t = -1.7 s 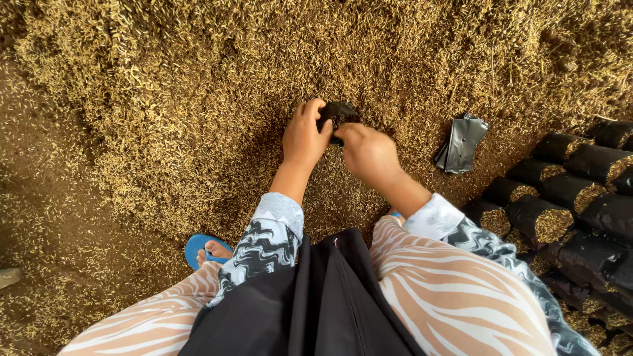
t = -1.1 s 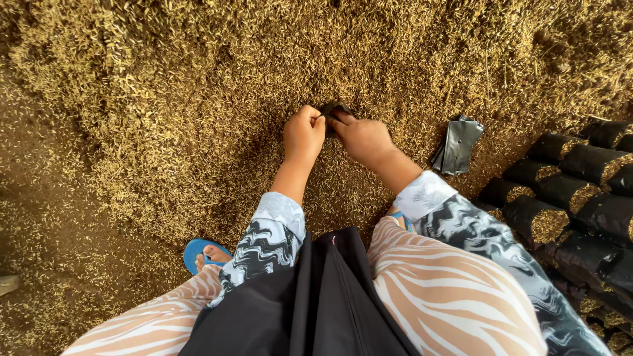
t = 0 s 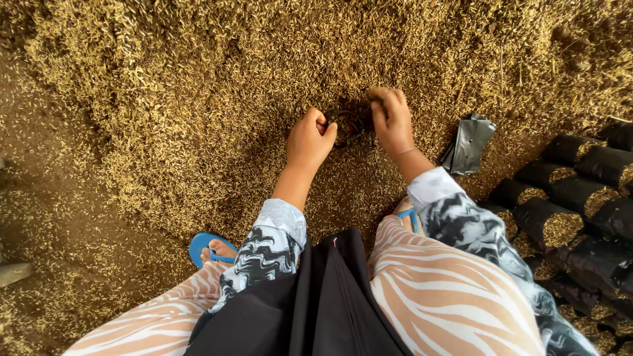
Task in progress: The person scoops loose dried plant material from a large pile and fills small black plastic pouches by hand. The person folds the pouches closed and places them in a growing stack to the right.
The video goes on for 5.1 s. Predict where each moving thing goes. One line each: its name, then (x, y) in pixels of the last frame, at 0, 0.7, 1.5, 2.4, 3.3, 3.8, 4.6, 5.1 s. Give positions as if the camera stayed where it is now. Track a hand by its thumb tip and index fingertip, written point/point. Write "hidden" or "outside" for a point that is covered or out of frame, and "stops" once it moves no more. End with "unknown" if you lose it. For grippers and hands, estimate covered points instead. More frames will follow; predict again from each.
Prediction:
black plastic pouch: (345, 126) (343, 130) (342, 127) (341, 129) (338, 128) (336, 126) (331, 136) (334, 134)
left hand: (334, 125)/(323, 127) (330, 122)/(323, 126) (332, 138)/(323, 146) (331, 138)/(323, 143) (323, 134)/(320, 136) (322, 131)/(314, 137) (331, 143)/(326, 145) (329, 143)/(323, 150)
right hand: (374, 105)/(369, 96) (354, 151)/(339, 127) (370, 130)/(379, 111) (368, 111)/(364, 104) (346, 153)/(329, 127) (324, 91)/(306, 64) (350, 143)/(331, 127) (356, 162)/(334, 131)

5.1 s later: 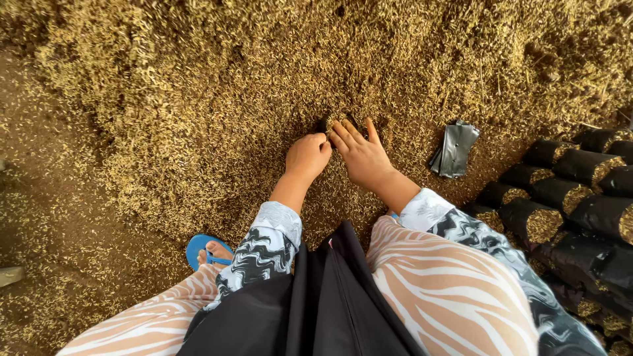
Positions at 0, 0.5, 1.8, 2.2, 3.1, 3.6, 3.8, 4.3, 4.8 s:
black plastic pouch: (333, 133) (335, 129) (333, 129) (331, 131) (435, 132) outside outside outside (615, 216)
left hand: (329, 142)/(323, 149) (326, 120)/(321, 117) (325, 133)/(318, 139) (326, 124)/(315, 134) (419, 130)/(409, 135) (476, 156)/(467, 156) (474, 155)/(465, 158) (464, 152)/(456, 155) (447, 154)/(442, 153)
right hand: (354, 159)/(333, 130) (359, 118)/(344, 98) (350, 163)/(332, 131) (345, 161)/(340, 129) (434, 153)/(456, 116) outside outside outside (538, 161)/(541, 153)

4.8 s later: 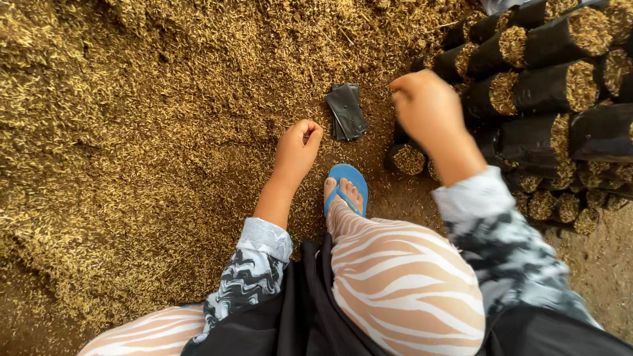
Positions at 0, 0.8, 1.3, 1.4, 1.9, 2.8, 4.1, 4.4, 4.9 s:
black plastic pouch: hidden (282, 118) (225, 139) (224, 146) (230, 150) (210, 152) (177, 196) (181, 186) (184, 173)
flat black plastic pouches: hidden (286, 127) (238, 138) (251, 127) (333, 116) stops
left hand: (320, 130)/(318, 131) (283, 126)/(280, 129) (220, 147)/(229, 152) (217, 150)/(224, 159) (224, 147)/(224, 156) (200, 151)/(205, 156) (151, 212)/(143, 210) (132, 202)/(143, 191) (168, 179)/(173, 178)
right hand: (400, 96)/(399, 86) (292, 124)/(299, 119) (254, 129)/(262, 133) (267, 122)/(274, 124) (276, 131)/(285, 125) (222, 158)/(223, 148) (202, 174)/(193, 160) (211, 161)/(191, 154) (192, 164)/(191, 156)

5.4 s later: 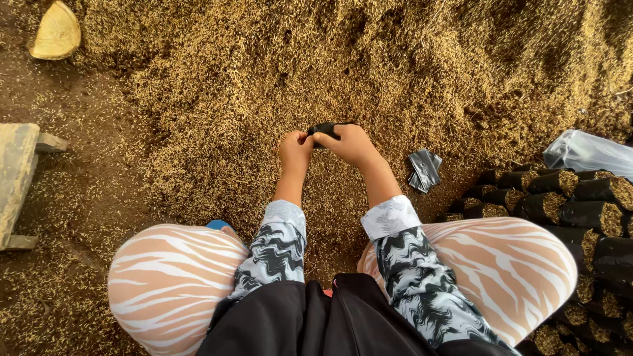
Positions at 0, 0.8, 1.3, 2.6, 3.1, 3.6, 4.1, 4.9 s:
black plastic pouch: (324, 133) (336, 142) (338, 136) (332, 142) (319, 145) (309, 150) (292, 129) (306, 146)
left hand: (311, 138)/(307, 138) (318, 129)/(318, 130) (320, 139)/(320, 132) (332, 146)/(320, 138) (307, 138)/(305, 136) (297, 140)/(294, 140) (274, 112)/(274, 112) (293, 138)/(291, 139)
right hand: (319, 135)/(332, 143) (339, 124)/(336, 133) (351, 119)/(341, 122) (327, 170)/(320, 160) (360, 147)/(354, 138) (345, 153)/(356, 132) (285, 147)/(286, 129) (322, 151)/(314, 138)

